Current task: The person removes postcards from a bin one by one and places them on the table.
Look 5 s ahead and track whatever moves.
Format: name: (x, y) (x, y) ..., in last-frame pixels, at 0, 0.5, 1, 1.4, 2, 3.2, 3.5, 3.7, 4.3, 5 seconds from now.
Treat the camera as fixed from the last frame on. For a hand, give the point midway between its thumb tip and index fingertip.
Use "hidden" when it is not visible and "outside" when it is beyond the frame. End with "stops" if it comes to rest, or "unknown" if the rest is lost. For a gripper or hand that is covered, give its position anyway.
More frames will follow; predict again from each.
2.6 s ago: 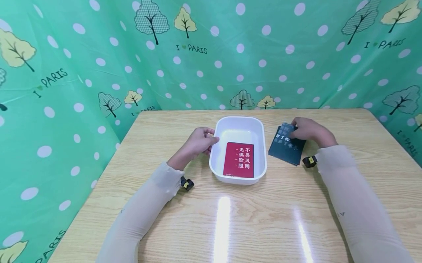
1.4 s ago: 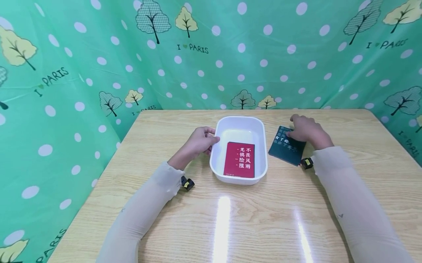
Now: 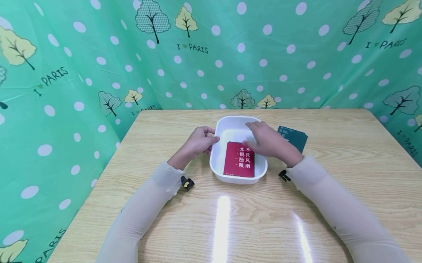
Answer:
red postcard with white characters: (239, 160) (239, 160) (239, 160) (240, 160) (240, 159) (240, 155) (241, 154) (242, 150) (260, 124) (287, 116)
right hand: (243, 134) (237, 146) (238, 152) (239, 152) (238, 153) (239, 137) (241, 134) (245, 128) (271, 102) (301, 92)

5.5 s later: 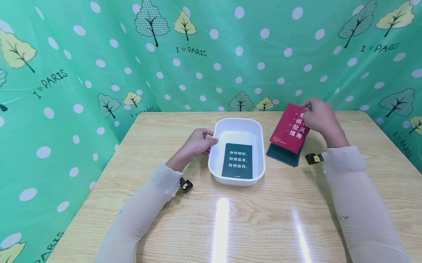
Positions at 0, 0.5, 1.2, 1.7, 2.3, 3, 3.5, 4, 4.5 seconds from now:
red postcard with white characters: (291, 129) (286, 141) (286, 144) (284, 145) (284, 146) (288, 145) stops
right hand: (304, 108) (296, 123) (290, 132) (289, 135) (288, 130) (261, 123) (241, 137) (235, 153) (235, 157)

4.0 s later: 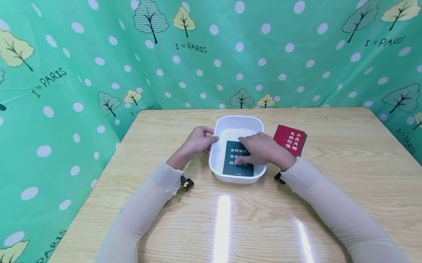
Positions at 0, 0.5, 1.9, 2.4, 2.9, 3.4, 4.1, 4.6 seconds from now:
dark green postcard with three lines of text: (239, 159) (239, 158) (239, 153) (242, 145) (256, 127) (274, 114) (289, 124) (289, 134)
right hand: (235, 151) (236, 155) (238, 134) (246, 123) (267, 104) (290, 90) (304, 100) (301, 117)

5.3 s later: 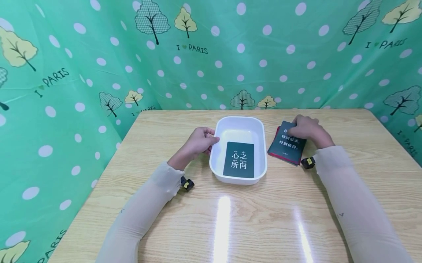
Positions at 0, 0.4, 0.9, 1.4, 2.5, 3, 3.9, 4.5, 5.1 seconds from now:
right hand: (291, 129) (288, 132) (287, 129) (270, 120) (235, 152) (236, 156) (235, 156) (236, 151) (238, 141)

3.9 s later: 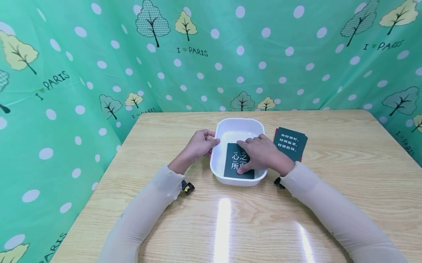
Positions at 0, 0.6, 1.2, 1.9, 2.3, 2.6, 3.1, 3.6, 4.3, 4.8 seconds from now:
dark green postcard with four large characters: (239, 161) (239, 160) (239, 156) (242, 144) (257, 126) (272, 116) (288, 116) (292, 129) (288, 142) (287, 144)
right hand: (235, 157) (236, 153) (238, 142) (247, 123) (268, 105) (287, 94) (306, 92) (303, 105) (290, 127) (288, 133)

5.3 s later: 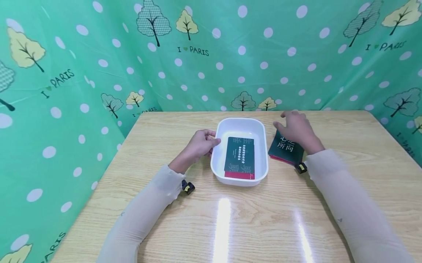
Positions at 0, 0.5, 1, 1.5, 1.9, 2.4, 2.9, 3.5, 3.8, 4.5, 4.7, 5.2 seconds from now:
dark green postcard with ornate corners and sideways text: (240, 156) (240, 156) (240, 156) (240, 156) (241, 159) (241, 164) (240, 161) (239, 160) (242, 157) (264, 126) (275, 121) (293, 122)
right hand: (277, 119) (253, 125) (240, 138) (237, 147) (238, 150) (238, 151) (237, 153) (236, 141) (242, 133) (278, 102) (290, 96) (308, 96)

